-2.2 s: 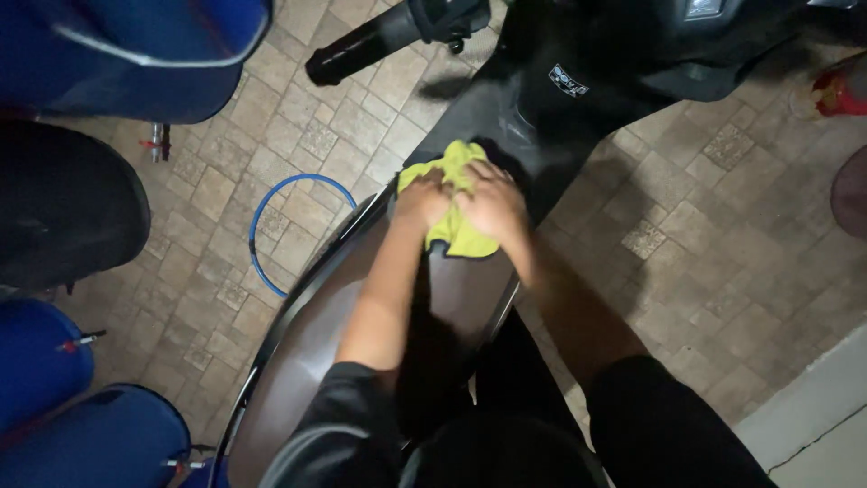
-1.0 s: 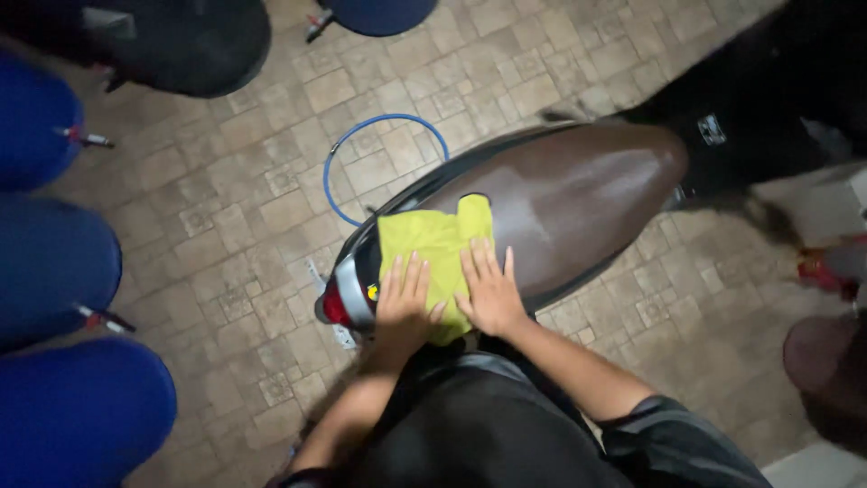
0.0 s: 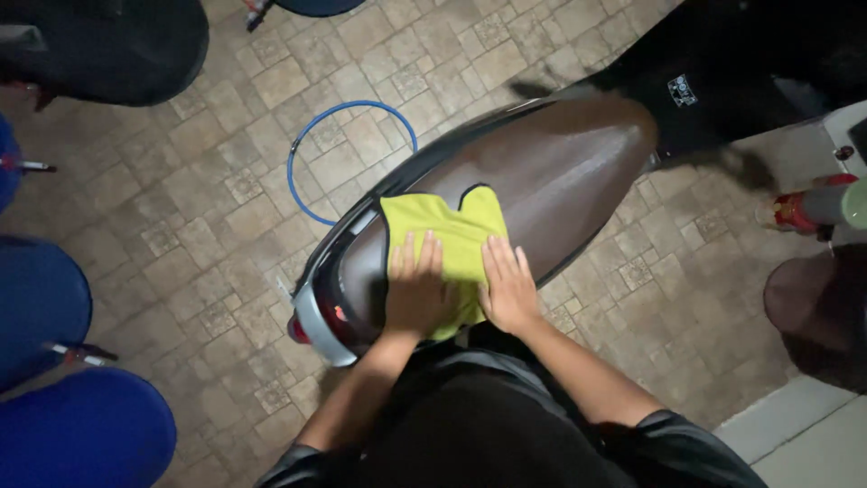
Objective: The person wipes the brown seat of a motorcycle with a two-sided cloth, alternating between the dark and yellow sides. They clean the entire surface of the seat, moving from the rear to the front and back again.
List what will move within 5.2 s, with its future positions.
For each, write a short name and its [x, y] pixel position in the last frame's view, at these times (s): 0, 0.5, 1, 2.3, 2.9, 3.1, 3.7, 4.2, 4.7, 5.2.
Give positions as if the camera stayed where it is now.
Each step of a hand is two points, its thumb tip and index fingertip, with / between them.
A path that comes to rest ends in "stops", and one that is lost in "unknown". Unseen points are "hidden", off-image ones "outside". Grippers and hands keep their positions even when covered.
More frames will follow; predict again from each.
yellow and gray cloth: [448, 252] [497, 188] [550, 143] [426, 261] [388, 173] [422, 234] stops
left hand: [455, 282]/[439, 239] [506, 205]/[489, 167] [564, 146]/[546, 119] [374, 228]/[368, 198] [372, 241]/[381, 236] [407, 313]/[410, 310] [392, 300]/[390, 280] [397, 295]/[338, 264] [385, 318]/[366, 281] [375, 282]/[373, 263]
right hand: [476, 281]/[482, 240] [515, 216]/[517, 186] [567, 152]/[575, 121] [458, 210]/[450, 191] [467, 199]/[464, 178] [498, 263]/[487, 248] [487, 237]/[478, 223] [477, 239]/[502, 223] [501, 249]/[502, 237] [479, 237]/[478, 228]

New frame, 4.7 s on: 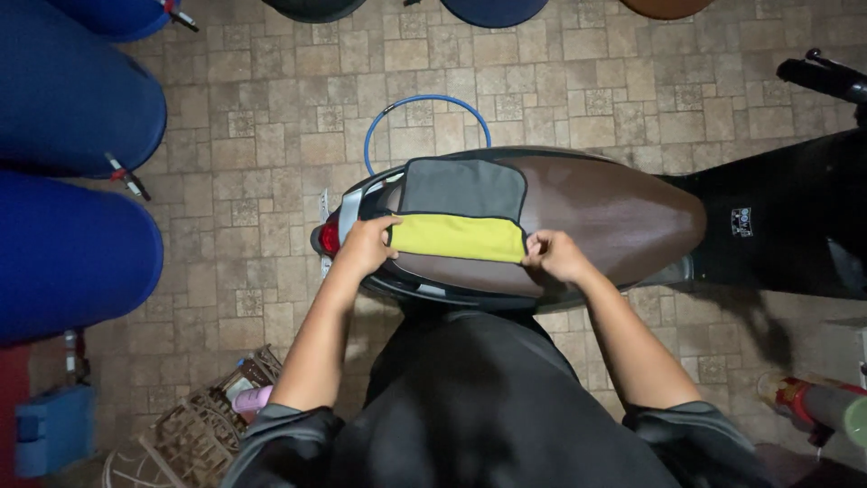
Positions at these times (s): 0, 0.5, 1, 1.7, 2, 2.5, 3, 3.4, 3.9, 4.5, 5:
yellow and gray cloth: [462, 211] [463, 213] [461, 210] [463, 217] [464, 217] [464, 224] [465, 223] [465, 222] [458, 227] [475, 210] [536, 178]
left hand: [400, 258]/[402, 220] [409, 224]/[415, 209] [410, 243]/[393, 202] [403, 246]/[409, 210] [411, 221]/[408, 200] [432, 174]/[434, 147] [430, 174]/[438, 162] [434, 173]/[440, 162] [427, 231]/[430, 204] [468, 231]/[464, 194] [532, 194]/[528, 161]
right hand: [521, 259]/[527, 250] [508, 240]/[512, 232] [506, 259]/[521, 238] [517, 264]/[522, 259] [512, 242]/[525, 231] [516, 205]/[516, 192] [520, 204]/[525, 197] [524, 198]/[534, 193] [488, 245]/[495, 229] [482, 237]/[506, 202] [541, 201]/[559, 173]

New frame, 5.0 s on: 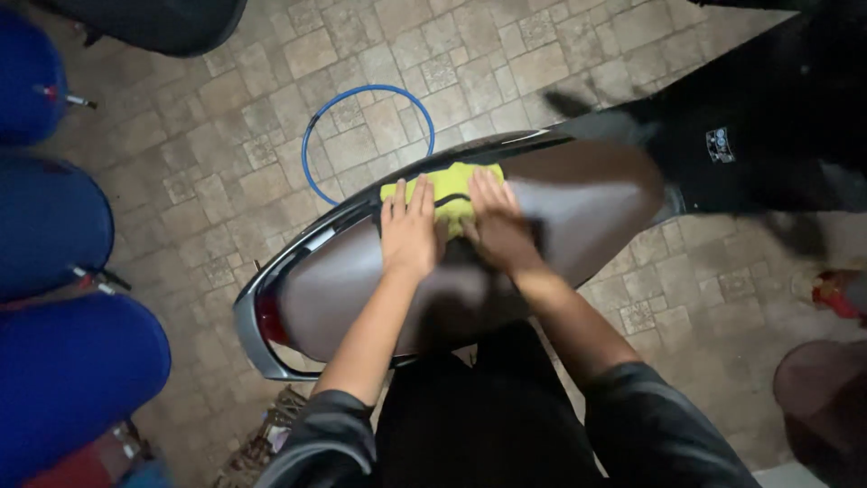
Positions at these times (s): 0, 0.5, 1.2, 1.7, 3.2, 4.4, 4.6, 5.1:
yellow and gray cloth: [446, 202] [505, 179] [586, 167] [573, 230] [378, 306] [617, 199] [568, 242] [455, 309]
left hand: [444, 225]/[429, 187] [506, 200]/[487, 165] [617, 171]/[599, 156] [567, 256]/[596, 222] [367, 330]/[358, 289] [610, 230]/[640, 196] [550, 272]/[579, 240] [435, 326]/[447, 311]
right hand: [461, 223]/[472, 184] [526, 194]/[533, 165] [606, 190]/[614, 177] [550, 266]/[573, 256] [399, 330]/[418, 299] [628, 231]/[644, 216] [578, 272]/[604, 259] [466, 335]/[480, 317]

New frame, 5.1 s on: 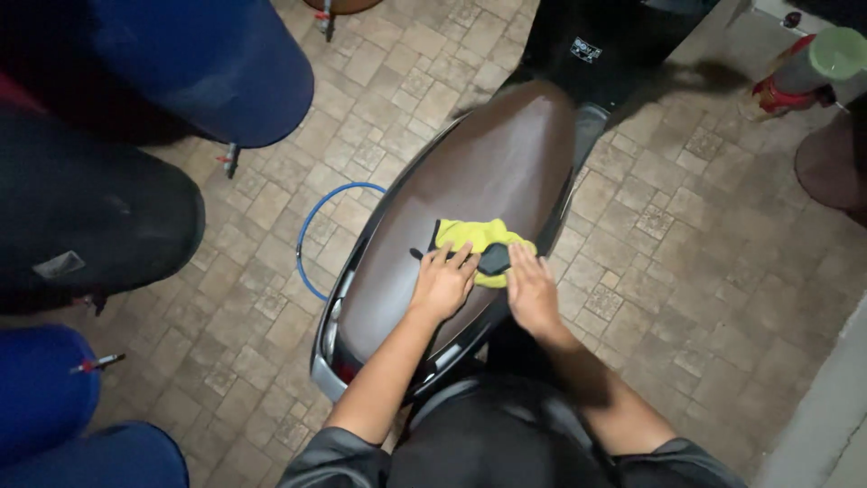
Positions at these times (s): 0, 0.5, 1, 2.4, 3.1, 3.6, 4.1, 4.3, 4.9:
yellow and gray cloth: [484, 252] [494, 252] [490, 218] [495, 218] [467, 198] [526, 131] [537, 176] [505, 212] [415, 222]
left hand: [476, 271]/[478, 257] [458, 241]/[454, 216] [489, 214]/[475, 187] [487, 239]/[484, 208] [467, 195]/[447, 168] [525, 115]/[512, 114] [544, 194]/[535, 157] [513, 234]/[500, 203] [414, 235]/[383, 217]
right hand: [508, 269]/[506, 246] [537, 231]/[544, 213] [493, 219]/[504, 188] [494, 242]/[507, 209] [475, 190]/[468, 156] [528, 109]/[529, 100] [548, 205]/[562, 185] [514, 238]/[516, 227] [420, 221]/[408, 190]

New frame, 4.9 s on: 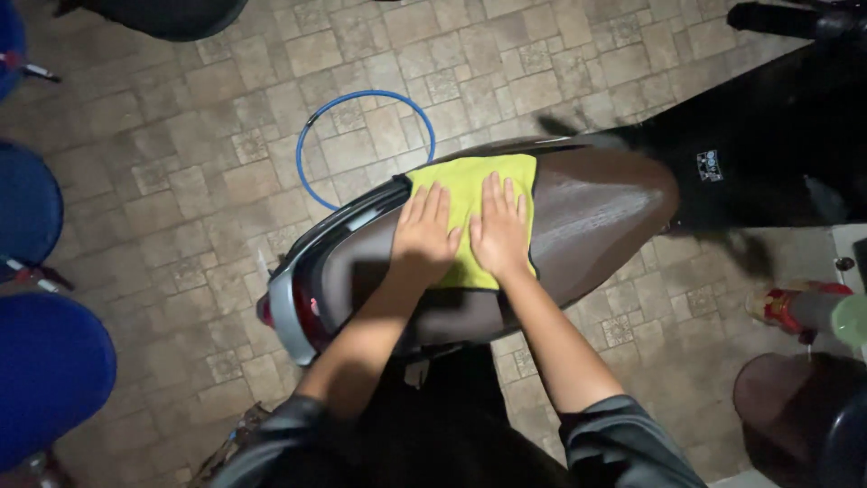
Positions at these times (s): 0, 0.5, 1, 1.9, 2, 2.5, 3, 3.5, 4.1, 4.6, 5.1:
yellow and gray cloth: [469, 220] [408, 266] [419, 292] [605, 203] [618, 205] [533, 286] [427, 292] [442, 273] [454, 252] [370, 280] [382, 271]
left hand: [459, 231]/[445, 193] [403, 267]/[381, 227] [412, 323]/[407, 282] [606, 207]/[609, 170] [628, 215]/[636, 176] [532, 318]/[547, 288] [411, 315]/[408, 270] [433, 292]/[430, 251] [441, 277]/[428, 227] [364, 313]/[328, 275] [375, 299]/[358, 256]
right hand: [472, 221]/[484, 183] [411, 269]/[416, 232] [433, 319]/[442, 284] [601, 204]/[640, 187] [618, 206]/[655, 201] [521, 309]/[545, 297] [429, 305]/[451, 272] [448, 278]/[478, 244] [461, 265]/[473, 225] [376, 288]/[370, 248] [394, 278]/[402, 237]

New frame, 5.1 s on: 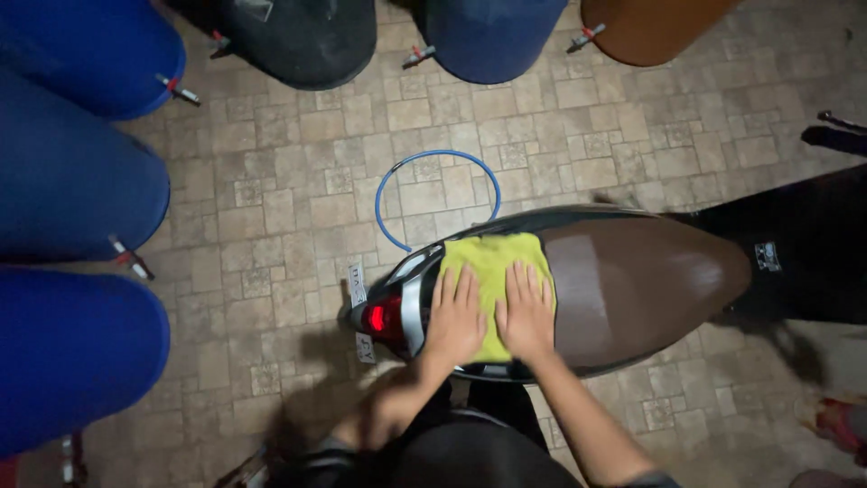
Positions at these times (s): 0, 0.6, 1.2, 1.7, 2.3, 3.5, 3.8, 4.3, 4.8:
yellow and gray cloth: [492, 293] [554, 303] [628, 296] [675, 288] [612, 311] [663, 280] [689, 284] [625, 317] [556, 330]
left hand: [487, 314]/[477, 276] [556, 308]/[559, 272] [640, 309]/[660, 275] [703, 297]/[720, 271] [608, 333]/[618, 299] [666, 279]/[665, 247] [720, 283]/[715, 261] [638, 335]/[664, 310] [555, 340]/[571, 304]
right hand: [498, 302]/[509, 268] [561, 316]/[586, 285] [620, 328]/[634, 315] [664, 316]/[680, 305] [595, 323]/[638, 313] [662, 285]/[703, 270] [693, 292]/[712, 284] [611, 339]/[641, 335] [557, 335]/[584, 320]

